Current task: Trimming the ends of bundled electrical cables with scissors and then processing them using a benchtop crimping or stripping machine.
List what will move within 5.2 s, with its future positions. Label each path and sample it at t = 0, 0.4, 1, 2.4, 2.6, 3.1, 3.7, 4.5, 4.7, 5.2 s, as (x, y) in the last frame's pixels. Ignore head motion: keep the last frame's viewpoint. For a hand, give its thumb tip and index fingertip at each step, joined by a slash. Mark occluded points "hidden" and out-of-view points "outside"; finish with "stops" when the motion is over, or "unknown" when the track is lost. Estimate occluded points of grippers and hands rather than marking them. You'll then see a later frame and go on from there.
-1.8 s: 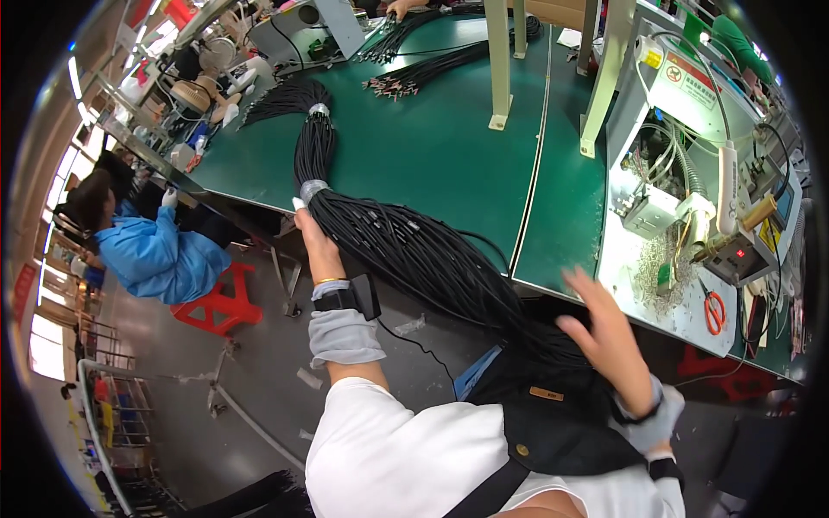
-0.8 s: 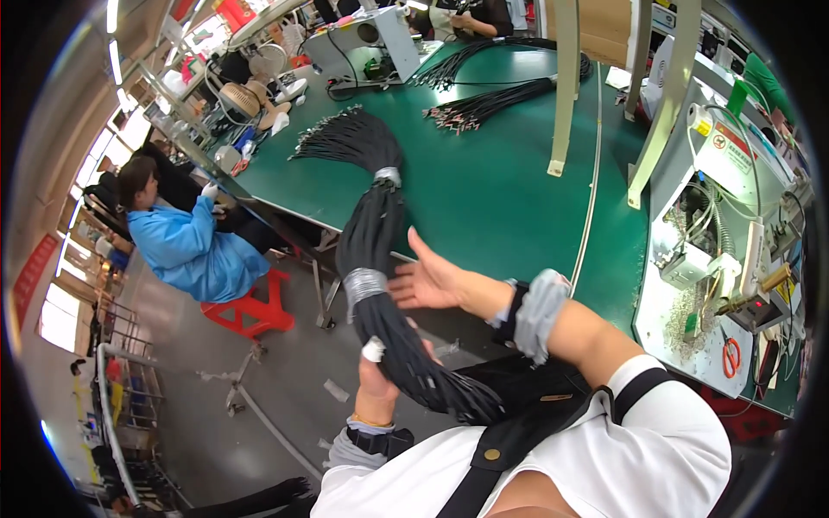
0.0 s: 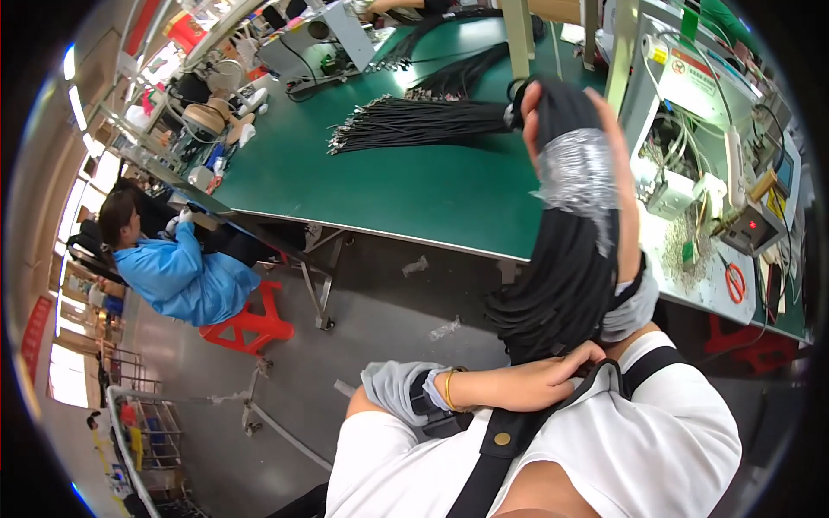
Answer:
large bundle of black cables: (575, 175) (633, 120) (588, 236) (575, 217) (540, 198) (597, 226) (528, 283) (538, 292) (540, 298) (544, 278)
left hand: (582, 385)/(601, 368) (591, 365)/(598, 349) (421, 255)/(416, 268) (549, 223)/(557, 191) (583, 235)/(578, 221) (575, 268)/(580, 242) (497, 154)/(500, 192) (529, 101)/(564, 107) (532, 111)/(564, 113) (500, 37)/(549, 35)
right hand: (602, 84)/(545, 81) (717, 148)/(656, 96) (740, 246)/(719, 129) (522, 239)/(503, 241) (589, 248)/(569, 243) (639, 218)/(591, 215) (604, 211)/(547, 206) (578, 214)/(545, 218) (591, 212)/(556, 212) (607, 229)/(556, 219)

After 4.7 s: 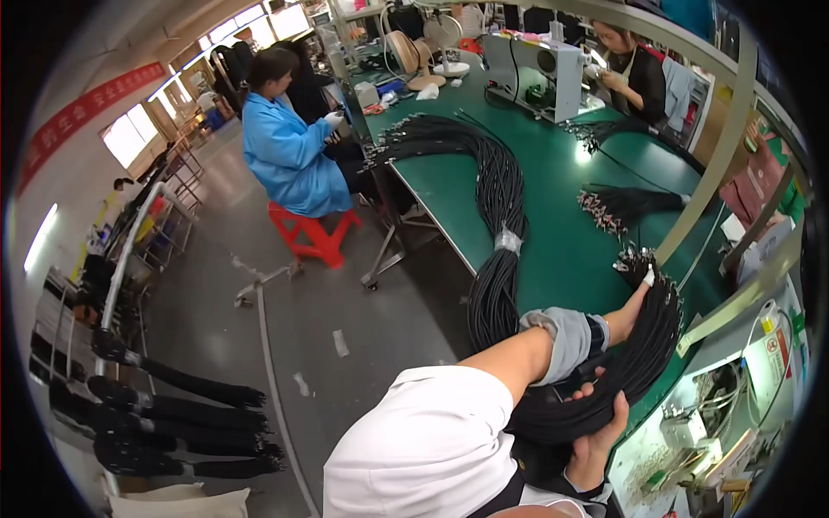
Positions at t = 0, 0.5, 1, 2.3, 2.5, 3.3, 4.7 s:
large bundle of black cables: (538, 417) (553, 412) (545, 390) (538, 373) (547, 356) (544, 354) (552, 346)
left hand: (651, 278)/(671, 299) (675, 212)/(708, 238) (726, 238)/(714, 240) (522, 234)/(525, 221) (537, 122)/(521, 92) (538, 40)/(530, 41) (578, 391)/(607, 354)
right hand: (623, 392)/(602, 370) (621, 415)/(598, 376) (647, 371)/(627, 351) (648, 378)/(629, 360) (653, 376)/(635, 359) (647, 376)/(625, 358) (635, 382)/(628, 368)

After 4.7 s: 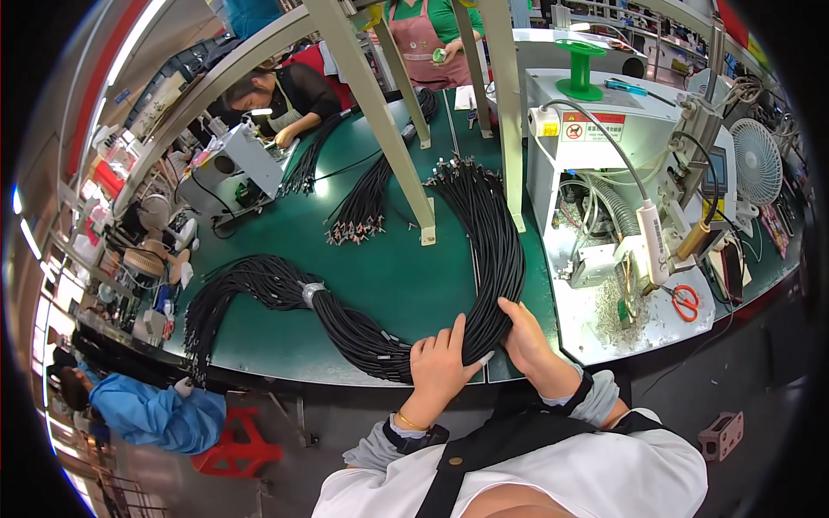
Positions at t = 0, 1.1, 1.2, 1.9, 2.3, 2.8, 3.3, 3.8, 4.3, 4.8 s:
large bundle of black cables: (421, 363) (428, 350) (425, 354) (413, 356) (416, 360) (390, 329) (383, 330) (415, 360) (420, 363) (419, 371)
orange-handled scissors: (681, 300) (681, 300) (681, 300) (679, 297) (683, 313) (720, 417) (715, 393) (672, 397) (651, 408) (618, 419)
left hand: (481, 357)/(461, 317) (472, 343)/(448, 313) (473, 343)/(448, 312) (471, 341)/(449, 311) (471, 344)/(449, 318) (460, 319)/(424, 297) (449, 320)/(409, 300) (493, 319)/(456, 302) (486, 322)/(474, 301) (483, 337)/(478, 310)
right hand: (508, 299)/(494, 296) (675, 348)/(669, 344) (691, 328)/(687, 323) (692, 305)/(692, 295) (693, 325)/(691, 312) (716, 425)/(719, 406) (713, 395)/(706, 385) (657, 408)/(647, 402) (632, 415)/(622, 416) (597, 431)/(588, 433)

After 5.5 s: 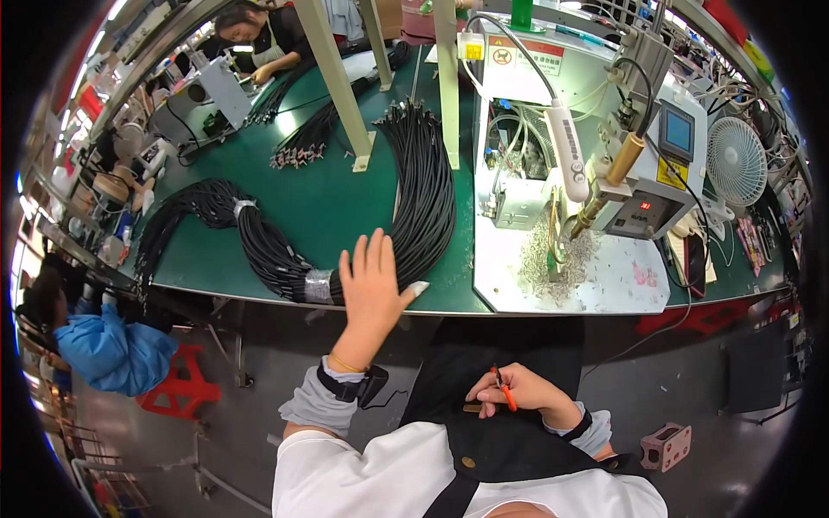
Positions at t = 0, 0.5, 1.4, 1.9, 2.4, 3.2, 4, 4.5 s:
large bundle of black cables: (320, 286) (320, 286) (320, 286) (337, 296) stops
orange-handled scissors: (504, 387) (497, 385) (484, 353) (403, 281) (401, 277) (447, 372) (484, 358) (511, 353)
handful of black cables with metal plugs: hidden (411, 206) (386, 200) (257, 184) (172, 273) (362, 287) (426, 324) (431, 314)
left hand: (411, 282)/(389, 237) (411, 248)/(401, 219) (394, 226)/(411, 209) (229, 221)/(242, 232) (147, 250)/(150, 233) (374, 280)/(382, 258) (456, 333)/(462, 312) (479, 324)/(480, 311)
right hand: (479, 395)/(470, 398) (474, 392)/(465, 396) (450, 358)/(440, 361) (395, 285)/(388, 275) (397, 282)/(394, 277) (417, 382)/(407, 369) (466, 340)/(459, 350) (496, 342)/(494, 350)

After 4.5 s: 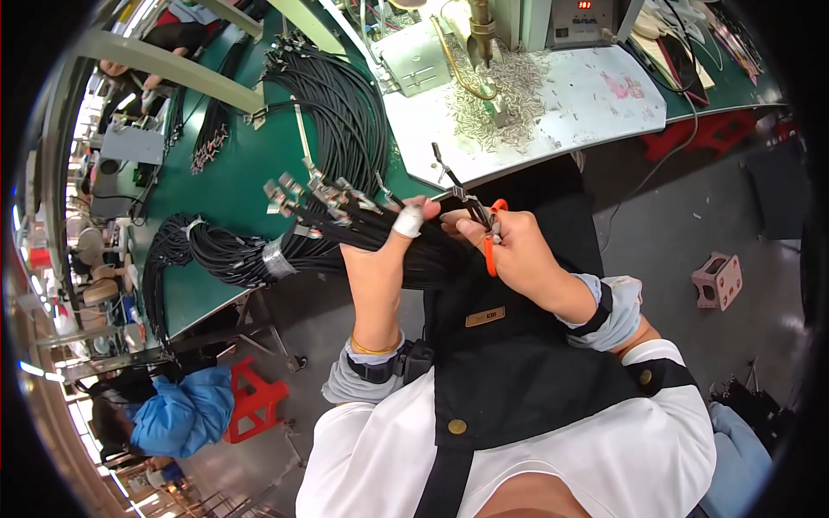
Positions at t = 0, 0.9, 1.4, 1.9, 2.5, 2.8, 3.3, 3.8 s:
orange-handled scissors: (488, 233) (485, 262) (488, 252) (602, 219) (553, 243) (521, 251) (566, 209) (580, 199)
handful of black cables with metal plugs: (369, 231) (432, 209) (369, 195) (486, 228) (509, 225) (491, 235) (491, 211) (417, 198)
left hand: (426, 217)/(423, 200) (459, 202)/(458, 203) (392, 184)/(388, 181) (501, 243)/(504, 226) (517, 243)/(513, 212) (515, 243)/(508, 214) (518, 213)/(522, 198) (440, 218)/(451, 207)
right hand: (462, 227)/(467, 236) (469, 264)/(482, 262) (469, 263)/(456, 249) (546, 232)/(532, 181) (509, 254)/(499, 187) (495, 268)/(464, 224) (525, 204)/(529, 148) (551, 177)/(536, 162)

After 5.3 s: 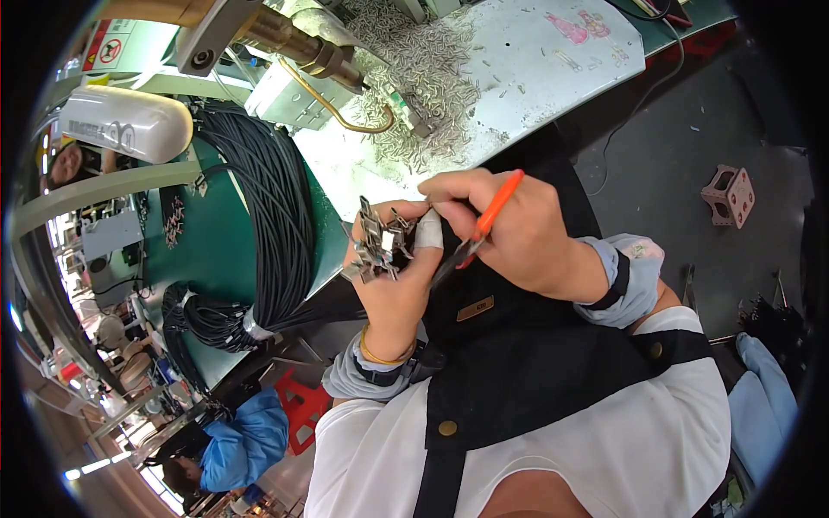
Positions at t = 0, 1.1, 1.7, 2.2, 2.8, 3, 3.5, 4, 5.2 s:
orange-handled scissors: (482, 231) (465, 216) (421, 92) (422, 98) (480, 103) (447, 160) (466, 242) (469, 210) (440, 96)
handful of black cables with metal plugs: (386, 246) (355, 217) (350, 148) (353, 159) (336, 197) (364, 216) (356, 229) (368, 235) (343, 149)
left hand: (429, 221)/(415, 204) (398, 200)/(394, 186) (372, 126)/(371, 123) (372, 129)/(370, 127) (363, 172)/(364, 157) (409, 206)/(412, 181) (400, 228)/(396, 202) (415, 219)/(399, 203) (375, 131)/(373, 127)
right hand: (451, 204)/(445, 197) (449, 226)/(480, 218) (406, 107)/(419, 112) (410, 108)/(420, 112) (433, 117)/(446, 122) (419, 180)/(426, 172) (446, 200)/(424, 194) (438, 200)/(435, 188) (417, 101)/(437, 108)

